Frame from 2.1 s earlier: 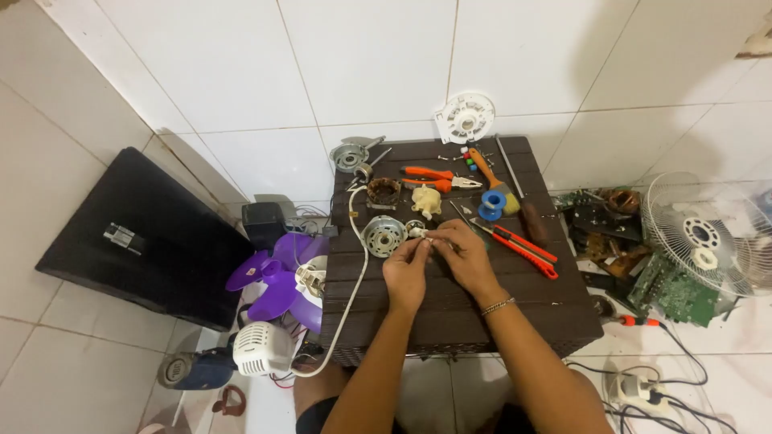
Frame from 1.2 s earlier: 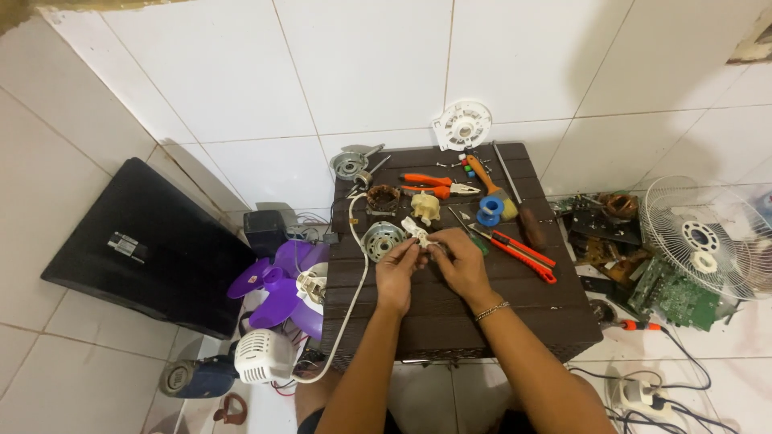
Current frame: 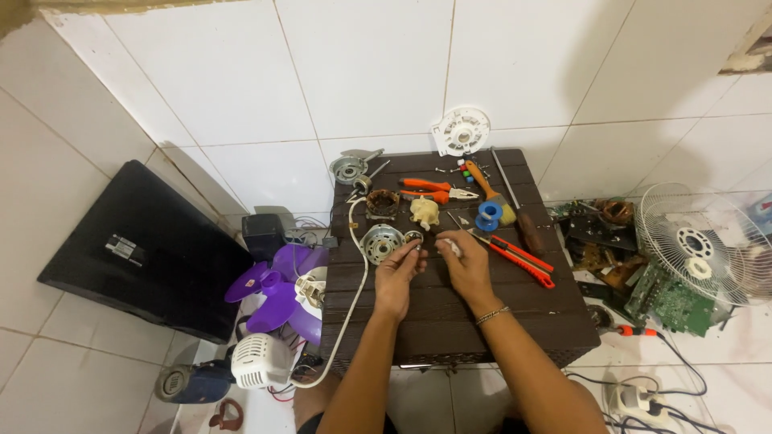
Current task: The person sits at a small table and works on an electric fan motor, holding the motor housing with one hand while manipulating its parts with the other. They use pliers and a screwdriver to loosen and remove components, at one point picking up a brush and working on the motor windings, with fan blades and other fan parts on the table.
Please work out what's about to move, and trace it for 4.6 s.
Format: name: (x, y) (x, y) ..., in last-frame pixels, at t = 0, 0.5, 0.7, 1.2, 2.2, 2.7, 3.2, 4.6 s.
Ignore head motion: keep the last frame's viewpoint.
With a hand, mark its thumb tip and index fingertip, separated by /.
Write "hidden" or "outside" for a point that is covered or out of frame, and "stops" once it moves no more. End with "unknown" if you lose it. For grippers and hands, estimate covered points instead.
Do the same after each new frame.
crumpled white tissue: (450, 246) (434, 253) (434, 250) (433, 251) (431, 253) (437, 246) (449, 234) (444, 238)
small metal bushing: (417, 244) (421, 250) (423, 248) (423, 249) (422, 250) (424, 252) hidden (424, 267)
left hand: (416, 251)/(418, 242) (420, 254)/(423, 249) (421, 253)/(424, 250) (423, 257)/(423, 249) (421, 257)/(424, 246) (420, 257)/(423, 245) (440, 269)/(443, 256) (379, 244)/(378, 245)
right hand: (439, 242)/(437, 239) (426, 252)/(423, 249) (429, 248)/(428, 247) (428, 251)/(427, 248) (426, 254)/(424, 249) (434, 246)/(433, 243) (449, 238)/(446, 227) (443, 241)/(439, 231)

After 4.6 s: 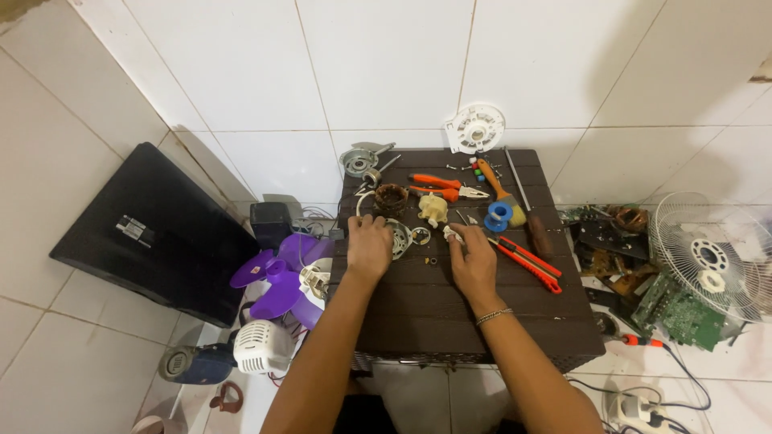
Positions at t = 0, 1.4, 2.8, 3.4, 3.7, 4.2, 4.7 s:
crumpled white tissue: (452, 234) (443, 239) (394, 244) (396, 252) (394, 259) (395, 242) (396, 233)
left hand: (387, 236)/(385, 237) (382, 233)/(375, 232) (379, 220)/(403, 221) (381, 225)/(396, 216) stops
right hand: (451, 237)/(448, 226) (442, 243)/(440, 232) (399, 240)/(401, 246) (400, 247)/(402, 245) (400, 250)/(396, 244) (400, 244)/(406, 248) (408, 237)/(416, 235)

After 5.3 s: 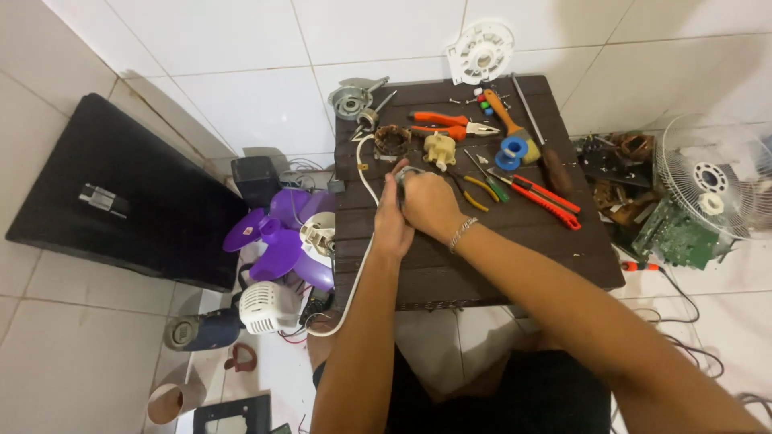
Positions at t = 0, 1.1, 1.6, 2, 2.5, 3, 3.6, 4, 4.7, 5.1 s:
round metal motor end cover: (405, 183) (405, 188) (405, 195) (400, 196) (401, 193) (404, 196) (414, 192) (411, 195) (391, 192) (390, 191)
crumpled white tissue: hidden hidden (449, 170) (409, 192) (398, 197) (408, 210) (469, 160) stops
red utility knife: (543, 200) (543, 200) (543, 200) (543, 200) (543, 200) (543, 200) (511, 187) (518, 184) (450, 212) (439, 180)
left hand: (384, 175)/(405, 160) (382, 167)/(406, 168) (372, 173)/(404, 165) (369, 176)/(402, 169) (370, 171)/(405, 168) (374, 173)/(405, 167) (432, 207)/(404, 166) (425, 215)/(394, 168) (406, 209)/(373, 175) (407, 206)/(374, 173)
right hand: (408, 189)/(412, 190) (414, 188)/(416, 195) (450, 174)/(459, 174) (415, 201)/(415, 190) (408, 199)/(410, 200) (411, 212)/(407, 208) (515, 202)/(524, 178) (514, 201)/(521, 173) (439, 221)/(445, 204) (425, 182)/(432, 172)

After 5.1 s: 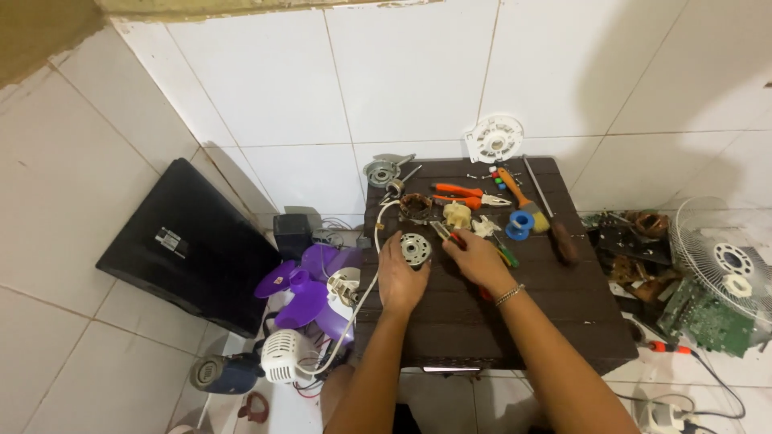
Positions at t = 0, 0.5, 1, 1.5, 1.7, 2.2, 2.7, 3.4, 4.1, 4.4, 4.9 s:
red utility knife: (458, 242) (511, 263) (511, 262) (510, 261) (508, 259) (506, 258) (508, 261) (508, 262) (504, 257) stops
left hand: (428, 265)/(400, 233) (431, 265)/(406, 234) (436, 266)/(416, 235) stops
right hand: (445, 244)/(453, 236) (451, 246)/(447, 240) (444, 244)/(443, 239) (443, 248)/(443, 241) (442, 245)/(440, 239) (439, 247)/(438, 243) (443, 245)/(441, 241) (442, 249)/(439, 244) (440, 245)/(434, 240) stops

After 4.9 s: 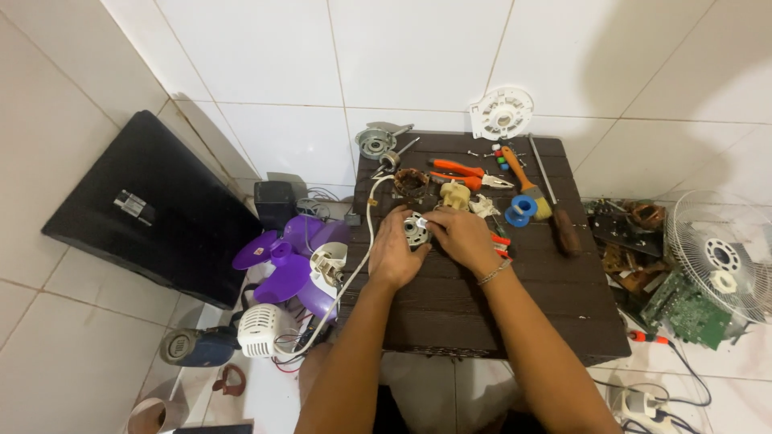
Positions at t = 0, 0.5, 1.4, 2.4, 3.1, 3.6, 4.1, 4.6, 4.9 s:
red utility knife: (501, 244) (500, 249) (499, 250) (503, 262) (496, 251) (498, 253) (496, 248) (503, 253) (501, 246)
left hand: (429, 248)/(410, 214) (430, 248)/(409, 214) (429, 250)/(407, 212) (425, 253)/(407, 213) (426, 252)/(406, 213) (425, 252)/(406, 213) (424, 250)/(403, 211) (425, 249)/(392, 205) (422, 251)/(403, 209)

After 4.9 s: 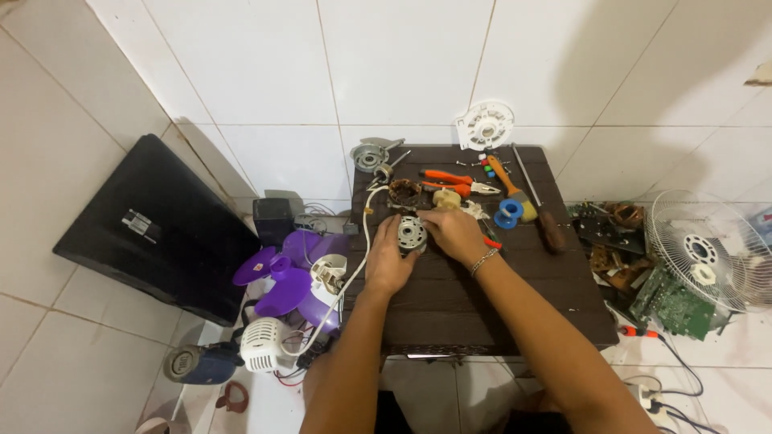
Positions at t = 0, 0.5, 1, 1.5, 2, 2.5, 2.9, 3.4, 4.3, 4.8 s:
red utility knife: (491, 242) (490, 255) (485, 267) (518, 280) (489, 265) stops
orange-handled paintbrush: (511, 188) (511, 188) (511, 188) (511, 188) (511, 188) (502, 179) (505, 167) (426, 193) (414, 191) (401, 207)
left hand: (418, 255)/(398, 216) (418, 254)/(398, 216) (419, 254)/(400, 217) (421, 253)/(407, 232) (420, 253)/(395, 215) (420, 253)/(389, 209) (419, 252)/(388, 209) (421, 253)/(389, 210) (423, 252)/(387, 209) (419, 254)/(382, 207)
right hand: (425, 224)/(422, 222) (428, 230)/(422, 225) (425, 240)/(419, 231) (451, 231)/(463, 237) (493, 203)/(493, 200) (512, 187)/(523, 188) (514, 177)/(519, 177) (421, 210)/(431, 196) (405, 209)/(413, 201) (402, 230)/(406, 216)

